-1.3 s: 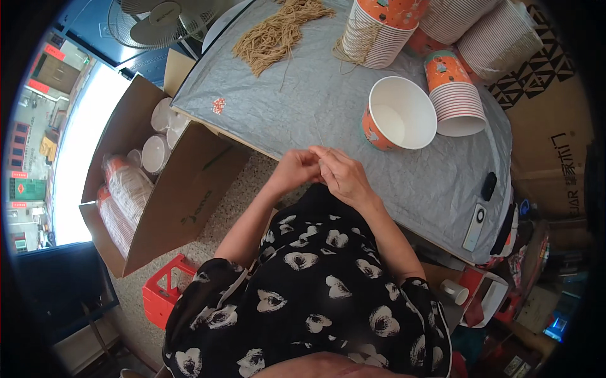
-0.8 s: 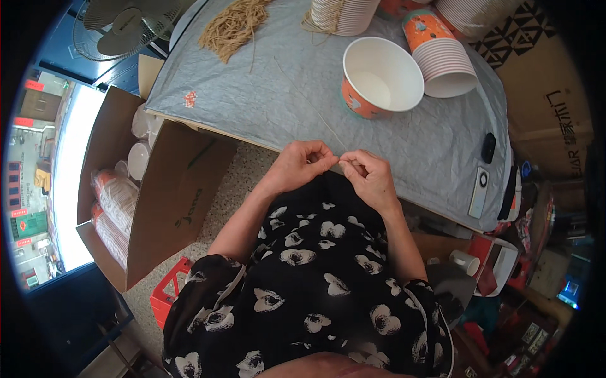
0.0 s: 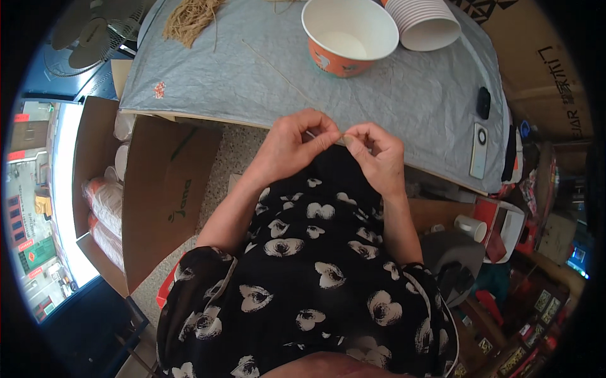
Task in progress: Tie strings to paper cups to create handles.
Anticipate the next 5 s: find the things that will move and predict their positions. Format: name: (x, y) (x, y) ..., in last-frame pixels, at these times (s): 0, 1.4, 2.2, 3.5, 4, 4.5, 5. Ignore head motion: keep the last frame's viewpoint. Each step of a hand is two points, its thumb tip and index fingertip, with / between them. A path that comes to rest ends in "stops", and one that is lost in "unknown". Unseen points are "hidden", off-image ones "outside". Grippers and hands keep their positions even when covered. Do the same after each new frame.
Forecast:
orange paper cup with white interior: (348, 36) (348, 65) (339, 89) (313, 83) (309, 64) (316, 60) (304, 63)
piece of tan twine: (331, 125) hidden hidden (320, 41) (324, 32) (341, 40) (331, 80)
left hand: (335, 136)/(331, 136) (306, 76)/(307, 70) (289, 93)/(291, 88) (303, 70)/(310, 68) (311, 57)/(309, 59) (287, 63)/(300, 50) (290, 39)/(294, 24)
right hand: (346, 140)/(345, 136) (448, 91)/(447, 89) (382, 79)/(386, 79) (319, 43)/(325, 41) (325, 37)/(332, 35) (345, 44)/(350, 43) (332, 81)/(340, 80)

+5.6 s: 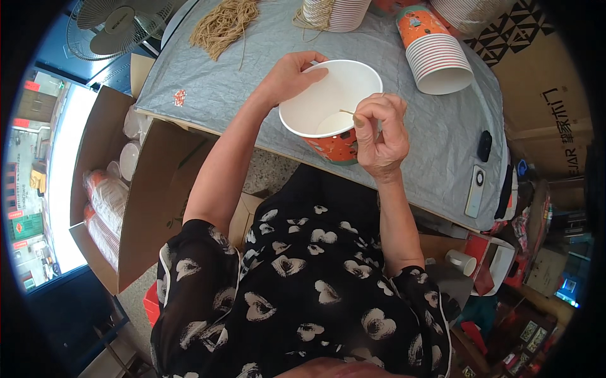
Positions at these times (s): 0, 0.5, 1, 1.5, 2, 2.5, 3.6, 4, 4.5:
orange paper cup with white interior: (331, 108) (330, 109) (348, 85) (348, 85) (348, 85) (351, 82) (357, 108) (361, 103) (347, 91)
piece of tan twine: (352, 113) (348, 125) (362, 112) (377, 119) (359, 146) (385, 123) (355, 145) (353, 142) (368, 132)
left hand: (326, 73)/(328, 69) (327, 73)/(326, 70) (302, 44)/(301, 48) (321, 104)/(315, 91) (351, 146)/(352, 147) (333, 121)/(337, 110) (336, 158)/(342, 149) (336, 150)/(346, 143) (342, 133)/(351, 128)
right hand: (352, 116)/(360, 115) (348, 126)/(357, 125) (362, 113)/(369, 113) (380, 121)/(384, 120) (362, 150)/(364, 149) (389, 123)/(386, 126) (360, 142)/(363, 144) (362, 142)/(360, 145) (366, 148)/(365, 139)

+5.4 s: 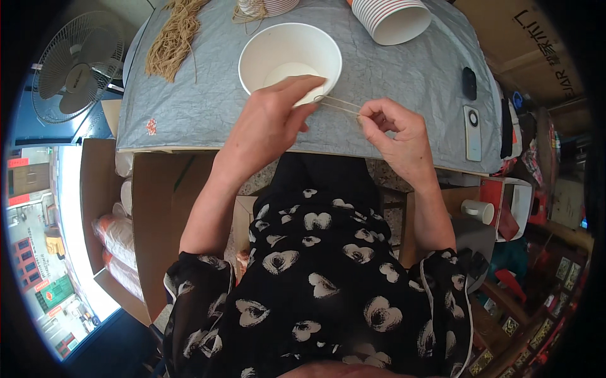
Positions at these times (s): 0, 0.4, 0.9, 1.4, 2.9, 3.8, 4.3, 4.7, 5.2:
piece of tan twine: (343, 105) (360, 101) (354, 97) (334, 91) (321, 86) (326, 96) (327, 97) (322, 99) (325, 102)
left hand: (311, 103)/(320, 80) (349, 98)/(349, 109) (339, 100)/(341, 99) (319, 99)/(320, 96) (315, 89)/(315, 84) (321, 97)/(322, 92) (320, 96)/(322, 95) (317, 99)/(316, 97) (315, 98)/(316, 97)
right hand: (362, 121)/(362, 117) (372, 105)/(369, 104) (366, 93)/(365, 93) (344, 84)/(338, 85) (322, 99)/(323, 90) (330, 94)/(326, 95) (333, 88)/(325, 92) (327, 98)/(323, 97) (331, 99)/(326, 102)

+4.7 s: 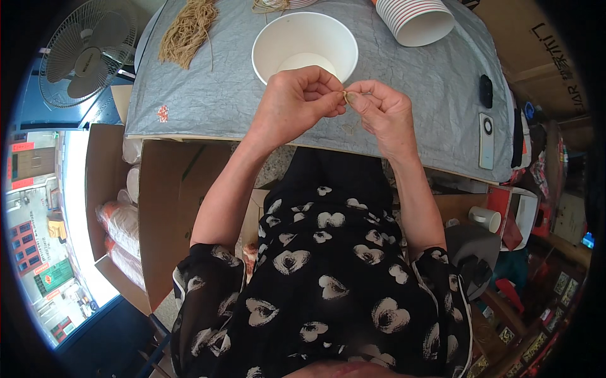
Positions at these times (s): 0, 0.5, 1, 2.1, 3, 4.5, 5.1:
piece of tan twine: (346, 95) (349, 99) (348, 96) (352, 97) (352, 90) (394, 81) (414, 91)
left hand: (341, 95)/(339, 93) (340, 94)/(340, 93) (343, 98)/(343, 96) (341, 96)/(342, 94) (339, 92)/(341, 84) (377, 105)/(378, 91) (321, 146)/(320, 151)
right hand: (351, 95)/(346, 94) (354, 96)/(349, 99) (354, 94)/(348, 96) (368, 89)/(350, 91) (369, 85)/(361, 83) (422, 97)/(408, 76) (429, 90)/(423, 74)

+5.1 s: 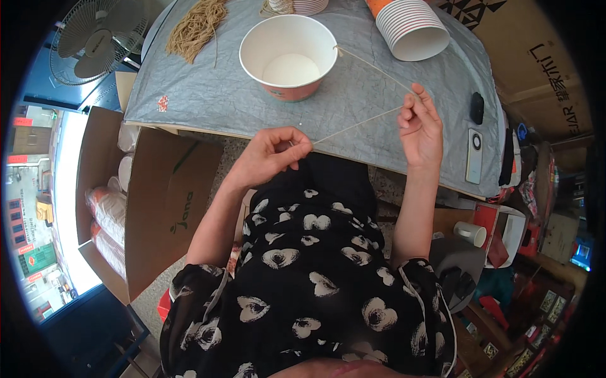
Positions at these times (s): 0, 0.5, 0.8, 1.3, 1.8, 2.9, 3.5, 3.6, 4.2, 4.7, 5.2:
orange paper cup with white interior: (288, 58) (288, 58) (288, 58) (288, 58) (312, 53) (315, 77) stops
piece of tan twine: (402, 100) (375, 100) (325, 128) (380, 77) (317, 56) (304, 112) (352, 87) stops
left hand: (310, 146)/(309, 151) (299, 129)/(299, 133) (313, 128)/(307, 131) (253, 93)/(257, 76) (279, 85)/(282, 71) (280, 122)/(288, 109) (281, 117)/(289, 107) (281, 117)/(289, 106) unknown
right hand: (417, 101)/(412, 86) (395, 93)/(394, 81) (331, 119)/(321, 115) (389, 72)/(386, 72) (325, 43)/(324, 49) (307, 101)/(314, 102) (306, 103)/(313, 107) (306, 104)/(313, 107) (308, 101)/(316, 102) (308, 104)/(315, 105) (308, 105)/(314, 108)

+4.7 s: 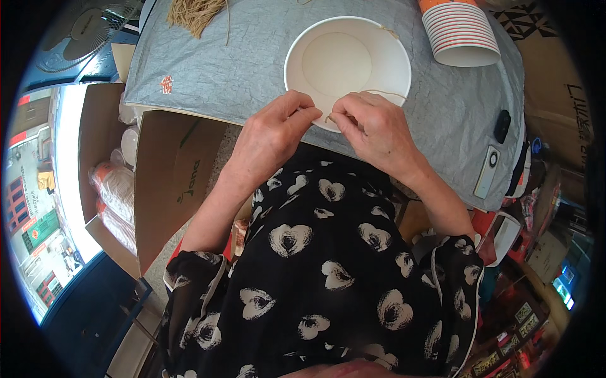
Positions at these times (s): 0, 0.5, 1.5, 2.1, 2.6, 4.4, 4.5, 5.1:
orange paper cup with white interior: (347, 73) (348, 73) (340, 53) (341, 51) (341, 44) stops
piece of tan twine: (384, 92) (387, 94) (382, 65) (379, 62) (364, 93) (344, 43) (345, 43) (350, 39)
left hand: (306, 125)/(316, 113) (307, 123)/(316, 114) (334, 108)/(346, 100) (339, 104)/(339, 95) (350, 99)/(350, 96) (324, 32)/(338, 22) (327, 34)/(339, 29) (336, 49)/(338, 52)
right hand: (339, 114)/(346, 116) (339, 116)/(345, 118) (379, 110)/(379, 101) (362, 115)/(367, 111) (370, 98)/(376, 94) (366, 39)/(366, 41) (366, 39)/(367, 40) (362, 32)/(364, 35)

